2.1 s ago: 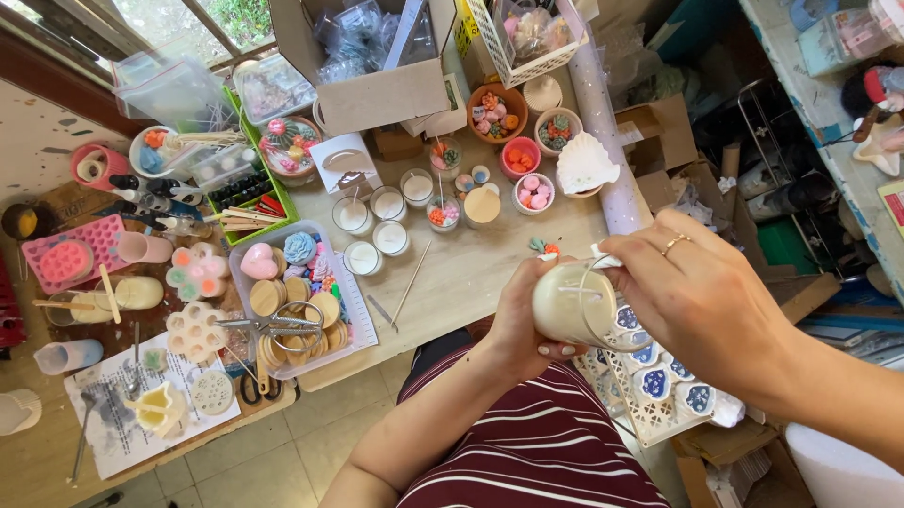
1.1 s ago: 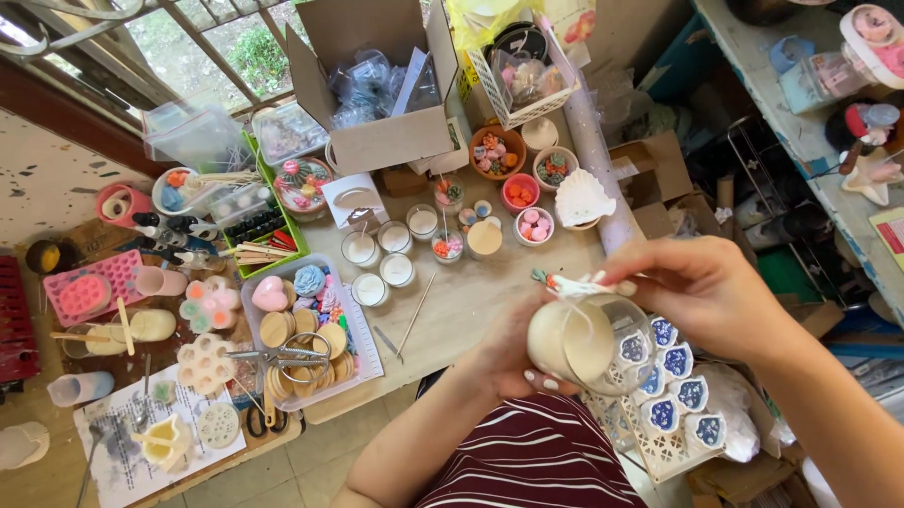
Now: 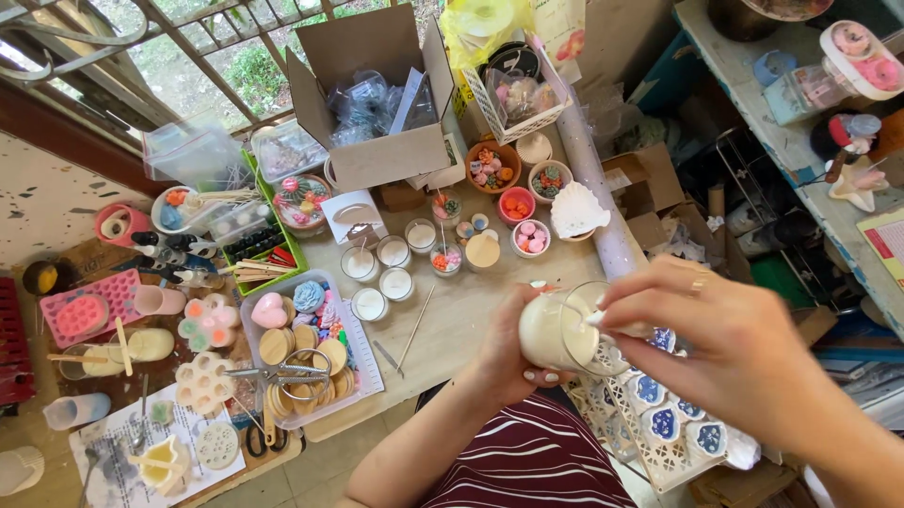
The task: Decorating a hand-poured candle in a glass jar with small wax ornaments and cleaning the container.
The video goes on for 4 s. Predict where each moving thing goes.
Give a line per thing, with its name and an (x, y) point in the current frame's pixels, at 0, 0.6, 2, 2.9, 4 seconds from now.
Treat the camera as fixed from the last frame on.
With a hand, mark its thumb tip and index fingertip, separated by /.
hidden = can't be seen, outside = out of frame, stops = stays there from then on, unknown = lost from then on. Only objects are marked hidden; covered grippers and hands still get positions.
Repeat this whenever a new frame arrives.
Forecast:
crumpled white tissue: (610, 319) (579, 292) (617, 298) (618, 283) (605, 285)
left hand: (537, 288)/(577, 313) (544, 284)/(581, 316) (537, 284)/(577, 306) (538, 285)/(580, 310) (538, 272)/(576, 288)
right hand: (614, 345)/(612, 322) (588, 313)/(583, 289) (600, 308)/(602, 275) (620, 296)/(621, 273) (616, 276)/(602, 259)

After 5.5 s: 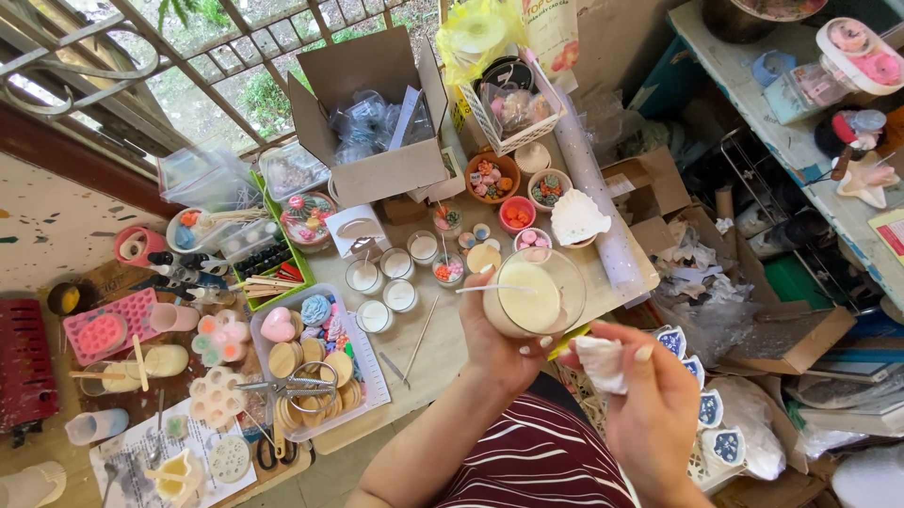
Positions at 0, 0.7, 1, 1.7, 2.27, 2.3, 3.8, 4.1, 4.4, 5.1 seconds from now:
glass jar candle with cream wax: (533, 294) (520, 303) (510, 297) (520, 301) (521, 307) (522, 303) (552, 313) (560, 318) (560, 315) (586, 327)
crumpled white tissue: (602, 361) (603, 335) (624, 321) (661, 321) (843, 423) (837, 419) (617, 260) (619, 270) (642, 283) (626, 275)
left hand: (479, 269)/(535, 267) (478, 274)/(536, 287) (469, 269)/(528, 277) (477, 270)/(537, 277) (480, 271)/(539, 282) (482, 271)/(538, 280) (506, 275)/(562, 274) (516, 274)/(565, 276) (515, 272)/(569, 278) (541, 278)/(594, 286)
right hand: (643, 342)/(612, 324) (622, 331)/(631, 320) (658, 322)/(667, 313) (680, 332)/(671, 310) (773, 318)/(767, 297) (775, 300)/(769, 282) (647, 305)/(661, 291) (656, 294)/(669, 281) (696, 306)/(686, 259) (631, 271)/(632, 250)

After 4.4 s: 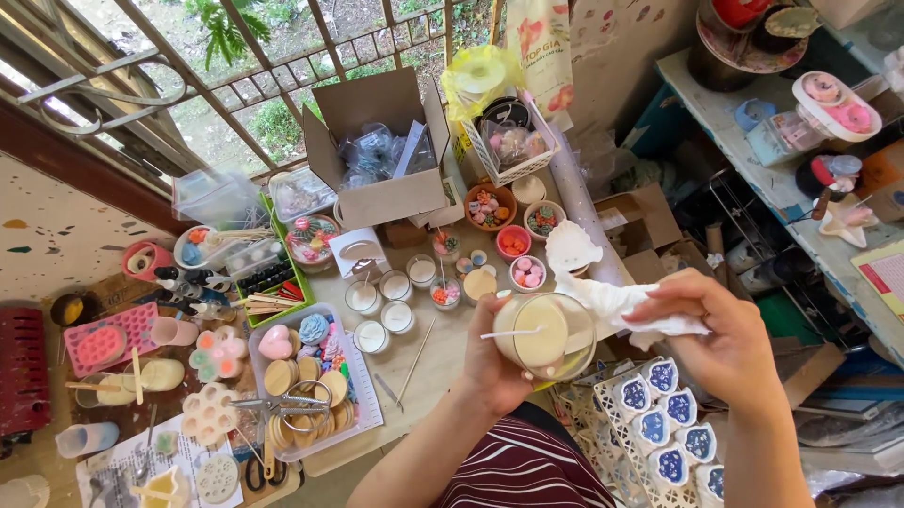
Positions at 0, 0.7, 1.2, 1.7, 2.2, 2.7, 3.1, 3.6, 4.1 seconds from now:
glass jar candle with cream wax: (544, 336) (569, 347) (584, 335) (611, 352) (620, 350) (643, 362) (648, 372) (651, 381) (652, 369)
crumpled white tissue: (621, 306) (607, 299) (683, 277) (647, 300) (690, 310) (679, 333) (676, 337) (677, 347) (797, 322)
left hand: (502, 293)/(553, 300) (526, 299)/(577, 308) (544, 304)/(613, 323) (577, 308)/(635, 340) (586, 306)/(640, 336) (605, 313)/(653, 351) (612, 321)/(665, 359) (616, 324)/(667, 364) (612, 319)/(657, 372)
right hand: (673, 329)/(662, 283) (612, 294)/(612, 275) (700, 273)/(711, 257) (653, 330)/(665, 312) (667, 339)/(658, 315) (648, 347)/(648, 308) (649, 355)/(658, 318) (668, 362)/(677, 336) (757, 319)/(773, 291)

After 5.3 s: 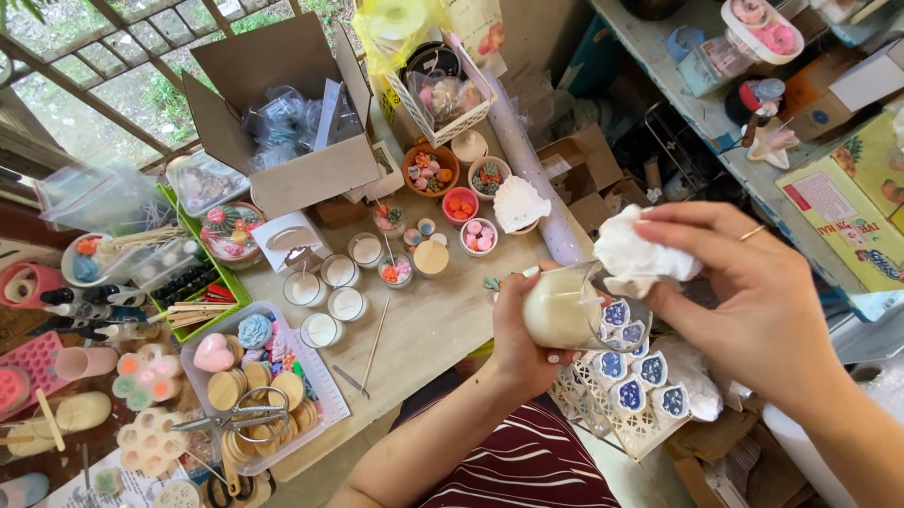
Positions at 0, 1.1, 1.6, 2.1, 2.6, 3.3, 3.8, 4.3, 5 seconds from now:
glass jar candle with cream wax: (582, 309) (591, 332) (601, 312) (607, 316) (591, 318) (598, 303) (578, 305) (608, 328) (618, 332)
crumpled white tissue: (640, 253) (613, 303) (640, 298) (629, 296) (624, 299) (632, 280) (783, 243) (676, 313) (683, 277)
left hand: (526, 268)/(562, 277) (565, 283)/(603, 308) (550, 282)/(587, 256) (560, 272)/(599, 280) (542, 334)/(554, 271) (562, 287)/(584, 267) (510, 274)/(559, 274) (555, 290)/(597, 300) (558, 296)/(591, 303)
right hand: (647, 284)/(635, 227) (626, 316)/(609, 290) (651, 302)/(644, 288) (653, 307)/(640, 286) (635, 300)/(622, 298) (653, 282)/(641, 279) (736, 239)/(708, 218) (688, 326)/(657, 272) (703, 278)/(703, 229)

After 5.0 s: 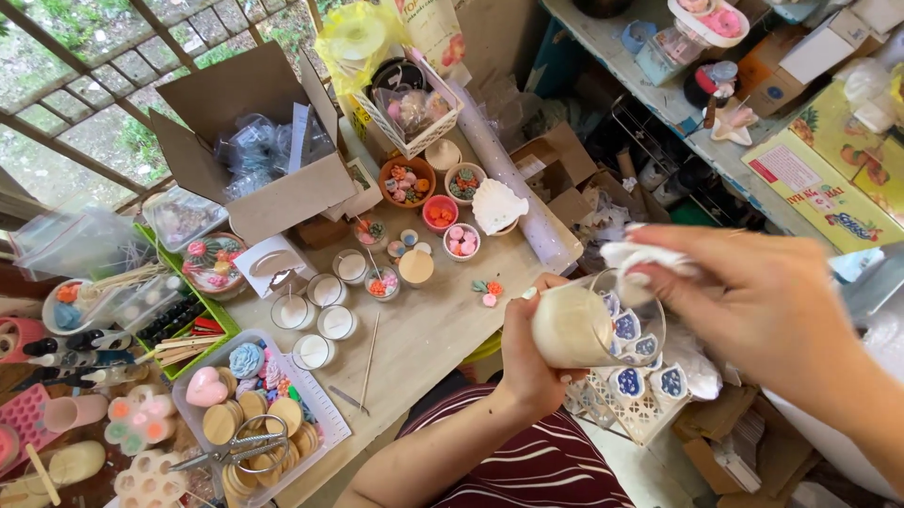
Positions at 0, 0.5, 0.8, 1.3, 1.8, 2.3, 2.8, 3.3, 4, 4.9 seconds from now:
glass jar candle with cream wax: (595, 323) (609, 337) (611, 342) (613, 351) (614, 354) (602, 341) (585, 359) (673, 260) (734, 94) (766, 194)
crumpled white tissue: (643, 264) (645, 294) (646, 302) (644, 313) (644, 315) (713, 308) (767, 330) (686, 262) (612, 199) outside
left hand: (534, 295)/(566, 298) (541, 311)/(579, 297) (550, 318)/(584, 301) (547, 317)/(586, 308) (550, 313)/(589, 311) (542, 297)/(576, 310) (535, 302)/(586, 319) (600, 246)/(639, 247) (601, 162)/(615, 170) (767, 218)/(748, 134)
right hand: (661, 263)/(655, 216) (635, 321)/(631, 287) (624, 325)/(624, 293) (625, 333)/(632, 306) (638, 334)/(630, 305) (690, 326)/(678, 269) (737, 341)/(713, 301) (628, 284)/(655, 235) (760, 115)/(713, 81) (884, 151)/outside

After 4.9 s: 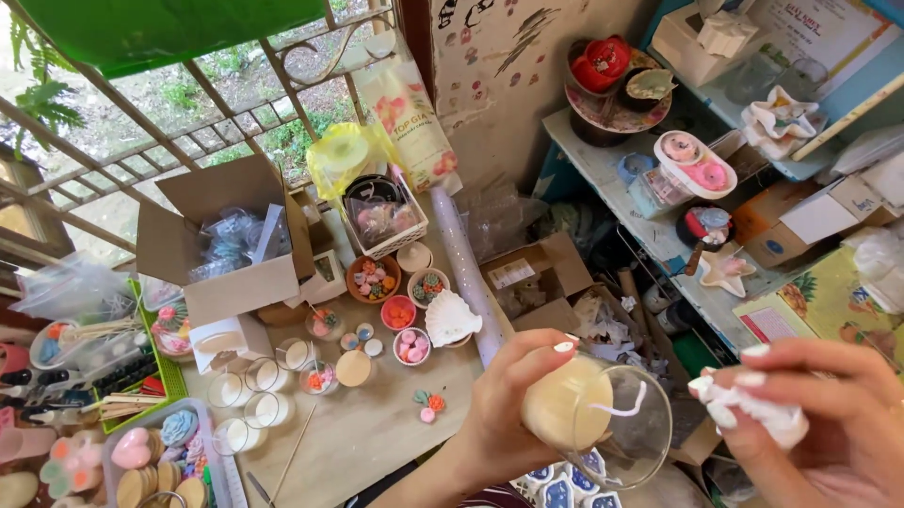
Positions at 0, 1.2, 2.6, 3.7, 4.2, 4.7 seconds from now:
glass jar candle with cream wax: (592, 415) (609, 432) (632, 441) (623, 429) (625, 427) (633, 429)
crumpled white tissue: (756, 411) (639, 406) (650, 396) (655, 395) (667, 399) (667, 393)
left hand: (608, 436)/(567, 349) (610, 490)/(583, 371) (630, 503)/(613, 378) (612, 498)/(613, 374) (620, 500)/(614, 372) (620, 499)/(618, 376)
right hand: (728, 399)/(762, 365) (628, 415)/(627, 391) (638, 415)/(672, 386) (676, 420)/(655, 394) (651, 414)/(652, 390) (647, 408)/(653, 356)

